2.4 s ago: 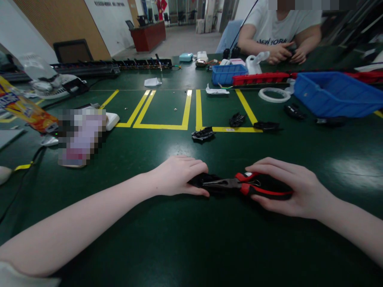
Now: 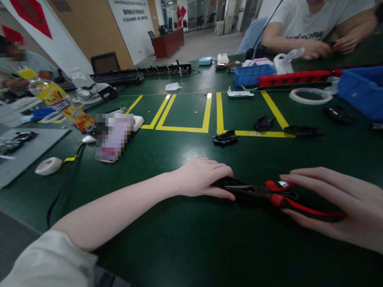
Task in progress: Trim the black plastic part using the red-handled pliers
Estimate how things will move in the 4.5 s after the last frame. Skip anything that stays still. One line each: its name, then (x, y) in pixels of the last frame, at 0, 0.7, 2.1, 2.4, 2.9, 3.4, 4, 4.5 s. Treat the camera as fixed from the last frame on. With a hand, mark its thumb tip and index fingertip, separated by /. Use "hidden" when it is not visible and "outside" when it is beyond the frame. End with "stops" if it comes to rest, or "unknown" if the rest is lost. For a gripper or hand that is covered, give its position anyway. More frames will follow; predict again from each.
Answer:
red-handled needle-nose pliers: (276, 195) (275, 193) (279, 198) (277, 197) (277, 192) (280, 199) (281, 195) (289, 193)
right hand: (290, 208)/(281, 180) (286, 204)/(279, 177) (290, 204)/(290, 179) (287, 205)/(284, 180) (288, 200)/(280, 176) (292, 207)/(287, 180) (293, 206)/(287, 179) (298, 202)/(294, 176)

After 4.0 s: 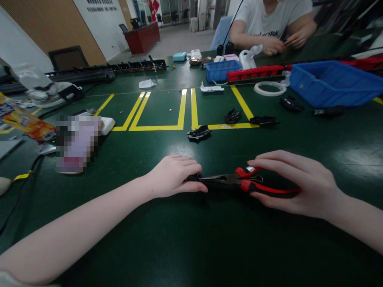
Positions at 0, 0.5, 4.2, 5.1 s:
red-handled needle-nose pliers: (245, 180) (251, 178) hidden (267, 151)
small metal pin: hidden (223, 167) (223, 167) (223, 151)

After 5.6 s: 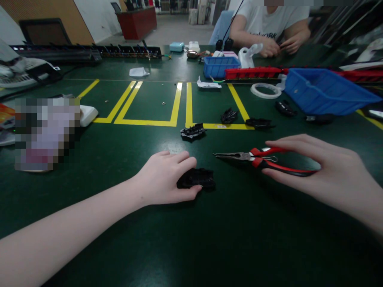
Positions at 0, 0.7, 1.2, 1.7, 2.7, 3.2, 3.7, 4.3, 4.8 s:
red-handled needle-nose pliers: (259, 159) (260, 174) (244, 185) (237, 182) (230, 184) (232, 185) (232, 186) (229, 182) (225, 181)
black plastic part: (196, 179) (195, 176) (197, 180) (197, 180) (199, 180) (201, 182) (201, 182) (201, 174) (199, 169)
small metal pin: (217, 155) (210, 171) hidden hidden hidden hidden hidden hidden hidden
left hand: (200, 187)/(192, 173) (202, 187)/(191, 174) (201, 192)/(195, 173) (201, 192)/(197, 173) (205, 193)/(191, 174) (207, 199)/(192, 176) (207, 196)/(192, 176) (206, 192)/(191, 173) (210, 195)/(191, 174)
right hand: (268, 168)/(267, 144) (273, 184)/(268, 156) (253, 194)/(249, 165) (246, 193)/(242, 167) (236, 194)/(232, 173) (234, 196)/(232, 174) (235, 197)/(232, 174) (232, 193)/(228, 170) (229, 194)/(226, 171)

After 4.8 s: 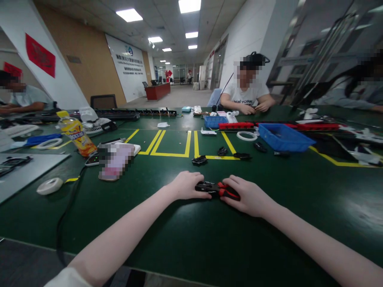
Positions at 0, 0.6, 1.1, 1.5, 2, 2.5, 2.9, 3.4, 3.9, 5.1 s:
left hand: (212, 197)/(200, 186) (211, 196)/(204, 185) (210, 197)/(206, 185) (212, 201)/(216, 178) unknown

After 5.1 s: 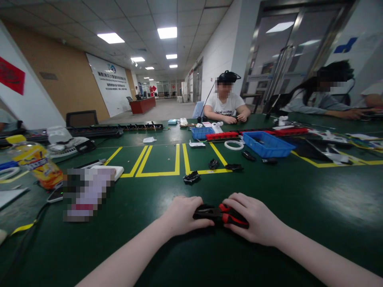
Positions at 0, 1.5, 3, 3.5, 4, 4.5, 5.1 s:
red-handled needle-nose pliers: (224, 214) (225, 213) (228, 213) (228, 214) (228, 214) (230, 213) (230, 203)
right hand: (230, 221)/(222, 204) (230, 221)/(222, 203) (232, 220)/(226, 203) (232, 221)/(225, 204) (233, 221)/(225, 204) (233, 219)/(227, 203) (233, 211)/(229, 193)

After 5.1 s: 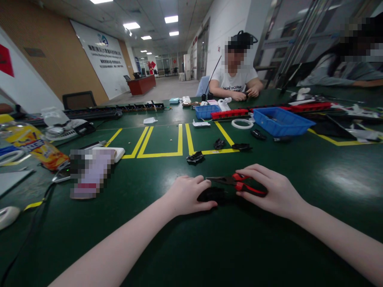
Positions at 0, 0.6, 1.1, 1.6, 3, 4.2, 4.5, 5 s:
red-handled needle-nose pliers: (238, 183) (239, 193) (233, 199) (231, 198) (259, 177) (260, 194) (258, 197) (254, 189)
black plastic part: (211, 195) (220, 204) (210, 195) (213, 197) (217, 196) (204, 199) stops
left hand: (216, 204)/(209, 188) (237, 202)/(238, 194) (234, 198)/(241, 198) (241, 198)/(244, 202) (218, 200)/(222, 193) (202, 207)/(201, 194) stops
right hand: (241, 190)/(237, 173) (242, 198)/(238, 175) (248, 199)/(233, 186) (240, 215)/(234, 183) (273, 189)/(260, 166) (280, 206)/(259, 183) (278, 210)/(257, 186) (267, 201)/(254, 179)

